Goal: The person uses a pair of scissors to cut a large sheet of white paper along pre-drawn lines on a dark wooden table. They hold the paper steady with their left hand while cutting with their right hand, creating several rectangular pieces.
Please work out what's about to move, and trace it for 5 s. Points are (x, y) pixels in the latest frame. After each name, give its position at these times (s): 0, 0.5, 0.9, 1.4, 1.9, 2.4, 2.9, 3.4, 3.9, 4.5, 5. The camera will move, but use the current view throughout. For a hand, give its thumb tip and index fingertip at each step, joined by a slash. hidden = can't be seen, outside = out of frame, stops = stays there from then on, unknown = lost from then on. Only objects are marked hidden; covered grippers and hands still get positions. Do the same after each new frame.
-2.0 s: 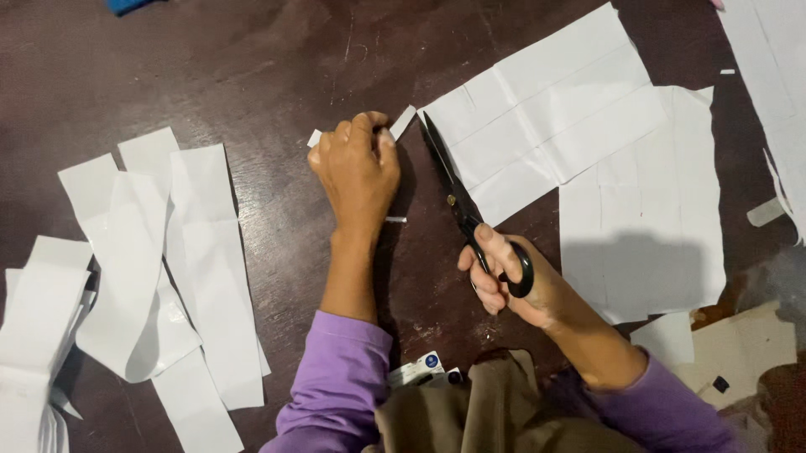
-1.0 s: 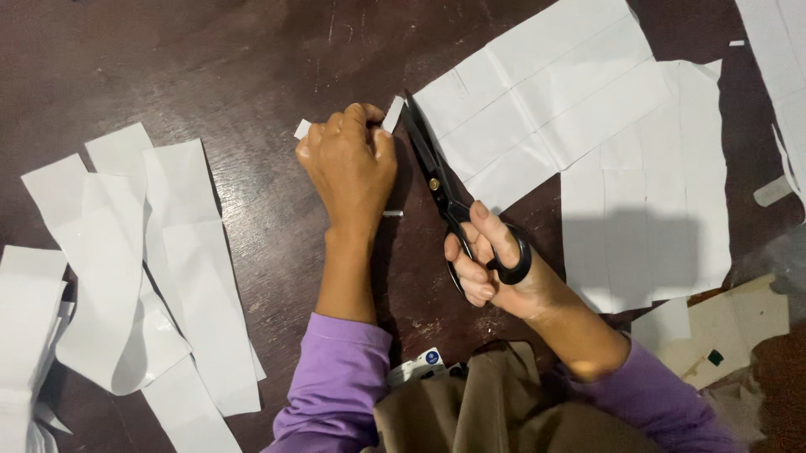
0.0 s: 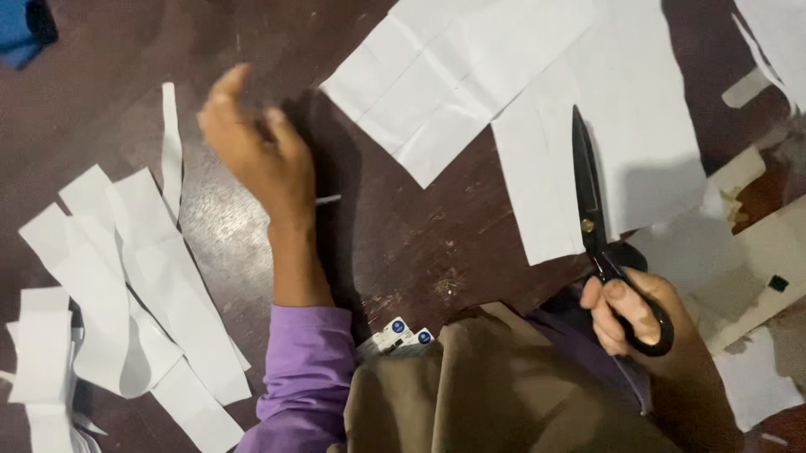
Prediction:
black scissors: (594, 239) (603, 254) (596, 247) (601, 251) (625, 277) (578, 339) (596, 320) (581, 314) (581, 313) (583, 295) (577, 295)
creased white paper sheet with lines: (453, 63) (414, 76) (375, 96) (311, 132) (270, 97) stops
wide white paper sheet with lines: (594, 126) (594, 126) (594, 126) (594, 126) (594, 126) (556, 115) (557, 122) (557, 125) stops
left hand: (268, 115)/(246, 80) (406, 177)/(402, 130) (370, 160)/(357, 121) (338, 154)/(328, 126) (458, 145)/(441, 97) (515, 171)/(504, 121) (535, 199)/(521, 137) (537, 203)/(516, 137) stops
right hand: (604, 283)/(582, 305) (592, 303)/(631, 329) (594, 298)/(625, 323) (602, 309)/(599, 316) (618, 338)/(608, 327) (603, 395)/(590, 383) (626, 375)/(584, 368) (596, 370)/(584, 369) (584, 365)/(590, 375) (587, 345)/(592, 361) (603, 336)/(589, 345)

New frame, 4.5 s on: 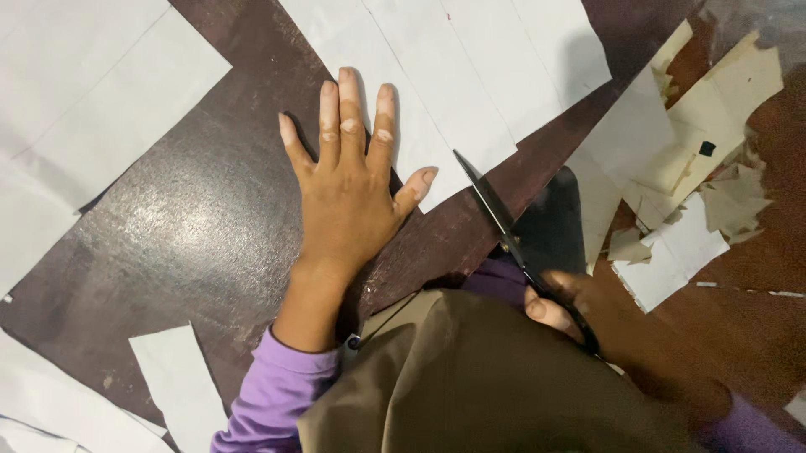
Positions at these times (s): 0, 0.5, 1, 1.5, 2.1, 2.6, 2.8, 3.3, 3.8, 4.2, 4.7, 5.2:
black scissors: (516, 248) (514, 241) (507, 228) (495, 213) (491, 232) (480, 228) (481, 228) (479, 226) (475, 214) (470, 206) (458, 190) (443, 173)
wide white paper sheet with lines: (441, 57) (433, 58) (430, 53) (425, 34) (426, 59) (438, 61) (437, 59) (425, 59) (412, 60) stops
left hand: (438, 167)/(388, 89) (437, 168)/(384, 90) (436, 167)/(382, 88) (437, 166)/(382, 85) (413, 189)/(366, 121) (416, 194)/(362, 122) stops
right hand: (526, 302)/(534, 315) (544, 280)/(533, 290) (520, 282)/(522, 293) (505, 264)/(514, 283) (511, 285)/(508, 298) (490, 270)/(491, 286) (493, 271)/(491, 289) (489, 274)/(495, 293) (492, 261)/(498, 277) (486, 253)/(496, 267) (467, 234)/(478, 256) (454, 216)/(467, 246)

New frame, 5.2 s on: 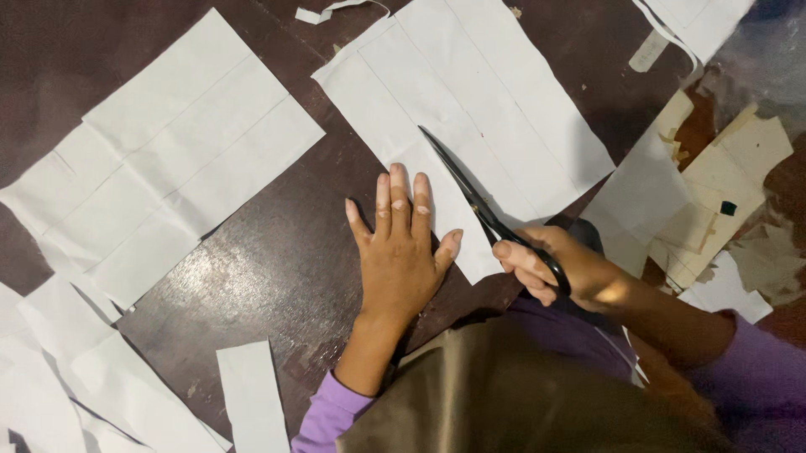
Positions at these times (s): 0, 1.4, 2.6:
black scissors: (485, 214) (502, 260) (483, 235)
wide white paper sheet with lines: (463, 126) (481, 174) (478, 171)
left hand: (461, 233)/(422, 175) (448, 225)/(412, 175) (446, 227)/(412, 177)
right hand: (495, 248)/(507, 275) (518, 303)/(529, 321) (495, 278)/(505, 299)

